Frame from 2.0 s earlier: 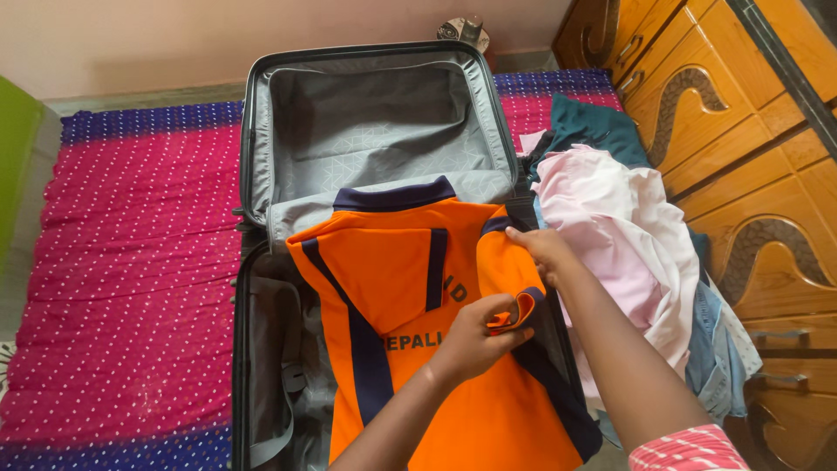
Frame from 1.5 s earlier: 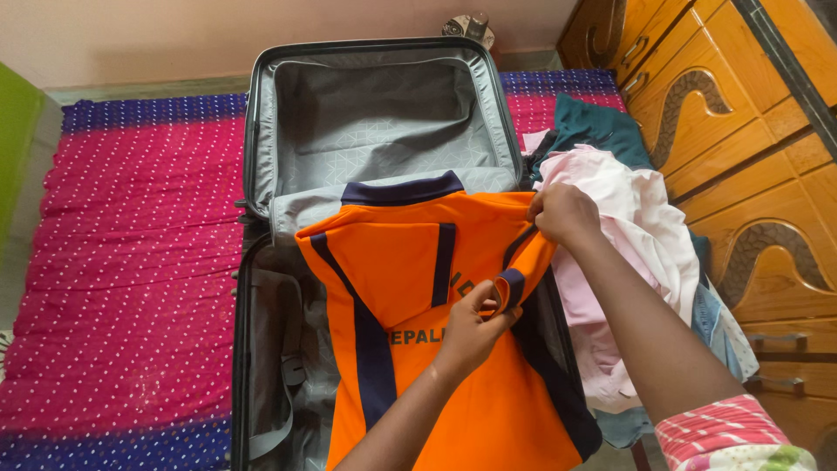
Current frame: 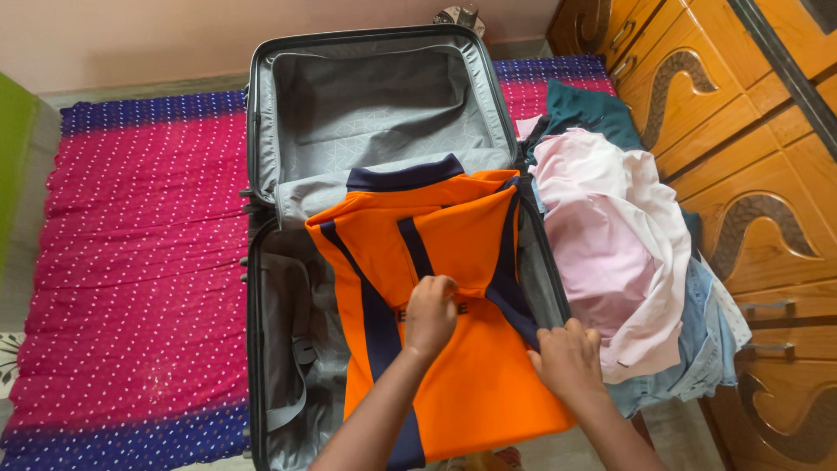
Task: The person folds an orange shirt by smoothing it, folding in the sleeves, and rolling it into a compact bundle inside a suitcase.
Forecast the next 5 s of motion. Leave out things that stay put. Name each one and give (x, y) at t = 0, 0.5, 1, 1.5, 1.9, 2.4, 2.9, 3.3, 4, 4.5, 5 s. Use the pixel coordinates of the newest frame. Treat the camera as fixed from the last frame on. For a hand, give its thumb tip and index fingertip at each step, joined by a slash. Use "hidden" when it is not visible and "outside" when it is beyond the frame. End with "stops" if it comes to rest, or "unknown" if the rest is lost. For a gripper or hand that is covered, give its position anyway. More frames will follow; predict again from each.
orange polo shirt with navy trim: (442, 317) (430, 328) (437, 337) (430, 335) (427, 331) (422, 330) (427, 330) (426, 334) (426, 347) stops
left hand: (450, 294)/(452, 287) (503, 357)/(511, 355) (492, 341)/(499, 336) (492, 349)/(483, 328) (478, 349)/(476, 321) (461, 338)/(448, 309) (497, 403)/(490, 392) (495, 390)/(495, 379) (502, 412)/(501, 405) (491, 426)/(486, 406) (485, 454)/(463, 433)
right hand: (531, 356)/(543, 343) (532, 378)/(536, 366) (574, 438)/(587, 430) outside/(529, 468) outside/(489, 468) outside/(475, 469) (528, 449)/(531, 423) (512, 464)/(525, 417) (556, 435)/(516, 437) (534, 444)/(522, 439) (534, 441)/(533, 438)

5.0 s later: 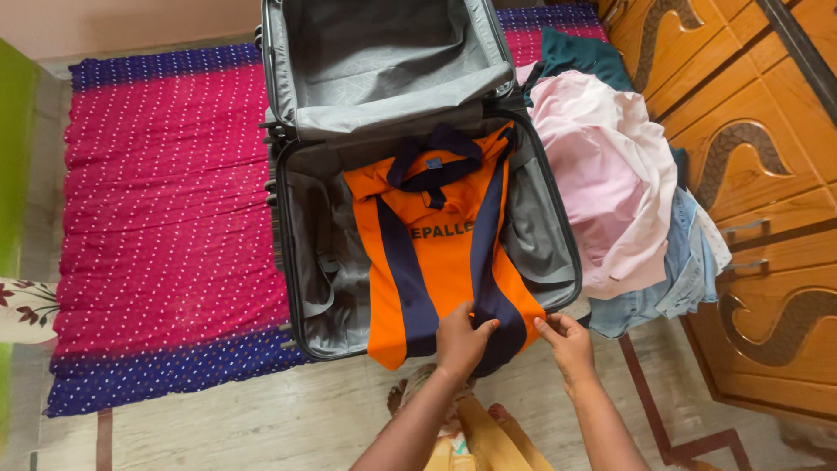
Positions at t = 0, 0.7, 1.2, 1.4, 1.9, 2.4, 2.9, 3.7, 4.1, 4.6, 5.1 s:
orange polo shirt with navy trim: (442, 243) (446, 225) (438, 230) (436, 227) (429, 191) (428, 213) (429, 214) (426, 183) (428, 190) (424, 183) (424, 182)
left hand: (496, 321)/(476, 310) (431, 221)/(421, 209) (392, 193)/(394, 185) (397, 183)/(400, 172) (369, 70)/(359, 36) (366, 93)/(357, 69) (373, 101)/(368, 94) (337, 22)/(335, 30) (353, 50)/(339, 30) (381, 139)/(380, 96) (364, 76)/(350, 58)
right hand: (536, 321)/(536, 321) (490, 224)/(493, 218) (477, 173)/(468, 169) (474, 168)/(466, 151) (463, 64)/(467, 36) (463, 55)/(468, 38) (456, 139)/(459, 125) (451, 19)/(454, 20) (442, 41)/(447, 28) (467, 110)/(461, 83) (451, 80)/(456, 69)

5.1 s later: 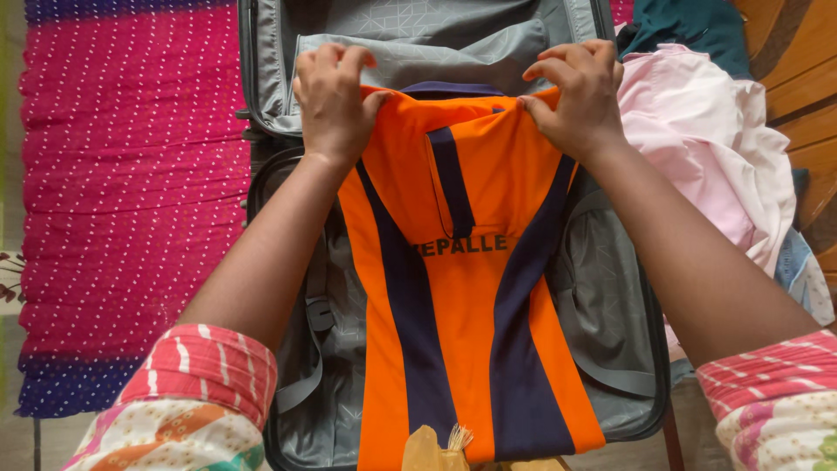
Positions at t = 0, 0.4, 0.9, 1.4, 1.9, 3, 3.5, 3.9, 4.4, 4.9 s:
left hand: (390, 92)/(369, 68) (430, 124)/(435, 119) (448, 115)/(444, 125) (422, 190)/(409, 162) (429, 195)/(416, 180) (407, 134)/(379, 121) (423, 221)/(439, 189) (421, 235)/(431, 181) (399, 249)/(358, 218) (417, 308)/(371, 280)
right hand: (521, 102)/(530, 86) (477, 144)/(474, 139) (428, 161)/(424, 149) (459, 97)/(448, 93) (460, 142)/(454, 112) (515, 75)/(503, 67) (502, 204)/(498, 178) (468, 185)/(482, 133) (515, 246)/(523, 225) (511, 289)/(558, 257)

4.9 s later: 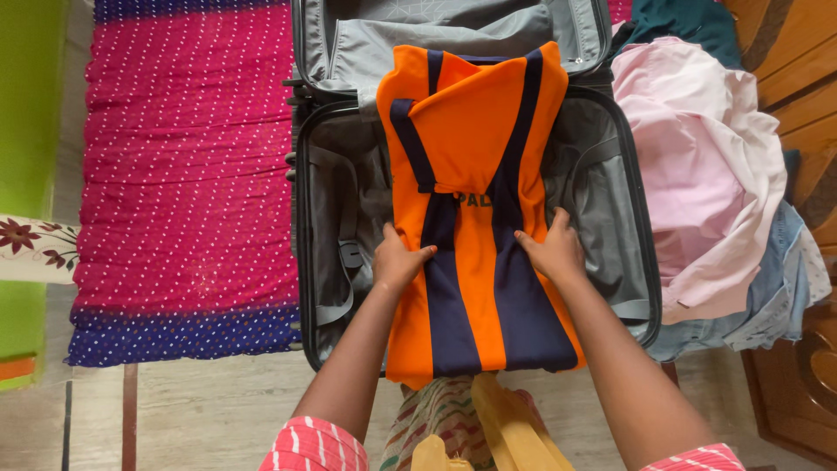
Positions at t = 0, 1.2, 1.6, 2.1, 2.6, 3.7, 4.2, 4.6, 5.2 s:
orange polo shirt with navy trim: (473, 209) (466, 227) (466, 230) (481, 236) (481, 241) (504, 293) (493, 282) (486, 278) (469, 235)
left hand: (433, 249)/(391, 227) (431, 374)/(386, 366) (423, 386)/(388, 369) (435, 393)/(416, 375) (442, 417)/(433, 400) (425, 464)/(445, 412) (412, 449)/(427, 429) (406, 434)/(426, 420) (406, 321)/(412, 313)
right hand: (519, 235)/(562, 208) (539, 355)/(565, 338) (552, 353)/(595, 348) (558, 368)/(601, 350) (541, 394)/(547, 370) (625, 431)/(601, 395) (625, 416)/(589, 383) (607, 420)/(585, 406) (553, 309)/(542, 302)

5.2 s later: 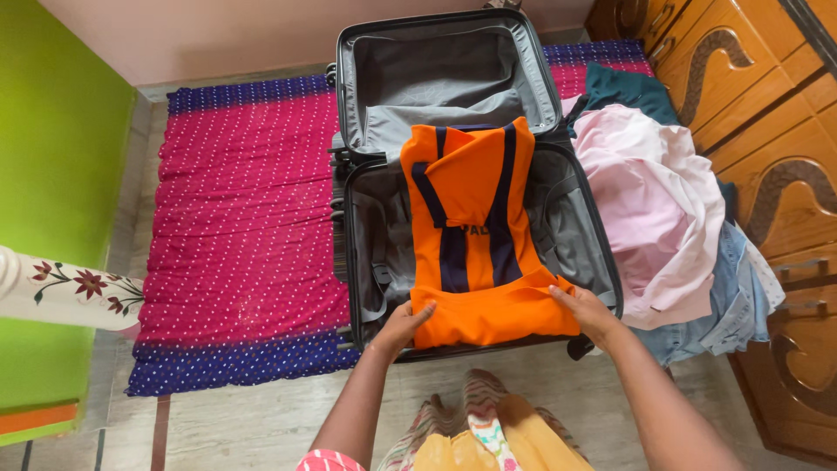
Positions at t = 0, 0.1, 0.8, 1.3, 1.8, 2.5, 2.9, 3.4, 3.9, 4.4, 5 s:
orange polo shirt with navy trim: (479, 238) (477, 236) (480, 230) (479, 229) (480, 225) (480, 214) (480, 212) (476, 210) (478, 210) (477, 201) (475, 192)
left hand: (434, 305)/(437, 303) (439, 328)/(435, 312) (434, 297)/(433, 285) (428, 298)/(402, 266) (423, 305)/(434, 266) (421, 277)/(422, 231) (418, 264)/(400, 226) (433, 237)/(401, 221) (426, 227)/(418, 220) (408, 224)/(414, 214) (417, 155)/(401, 134)
right hand: (548, 290)/(539, 290) (543, 301)/(540, 294) (551, 281)/(542, 274) (546, 277)/(544, 266) (546, 268)/(541, 262) (544, 259)/(546, 232) (541, 255)/(554, 219) (527, 240)/(542, 212) (530, 229)/(534, 227) (547, 218)/(547, 207) (533, 153)/(549, 140)

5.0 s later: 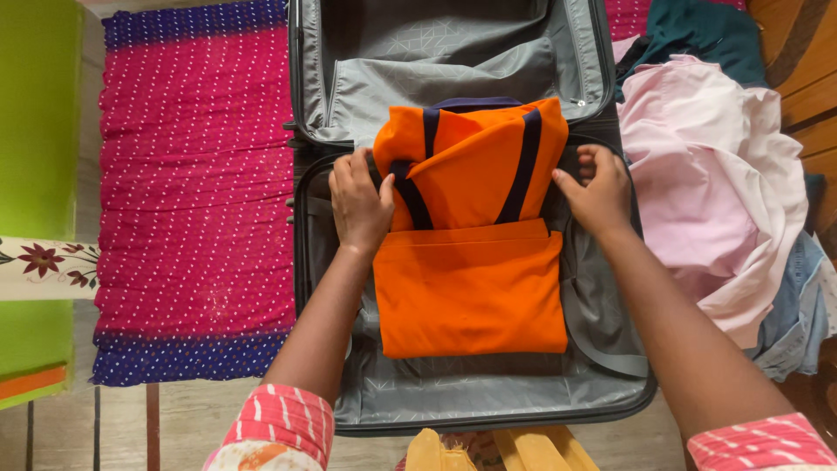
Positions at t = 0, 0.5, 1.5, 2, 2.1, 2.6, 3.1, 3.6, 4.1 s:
orange polo shirt with navy trim: (469, 232) (469, 226) (470, 252) (470, 291) (470, 293) (466, 297) (468, 302) (473, 300) (476, 300)
left hand: (389, 177)/(365, 150) (414, 132)/(379, 118) (396, 204)/(377, 136) (384, 315)/(405, 257) (382, 316)/(395, 252) (408, 342)/(422, 336) (443, 370)/(425, 329) (451, 392)/(460, 351) (417, 375)/(432, 355)
right hand: (557, 174)/(582, 153) (523, 127)/(561, 91) (556, 213)/(555, 157) (557, 307)/(554, 255) (559, 322)/(550, 260) (537, 328)/(527, 306) (515, 360)/(515, 336) (497, 378)/(490, 348) (553, 326)/(576, 306)

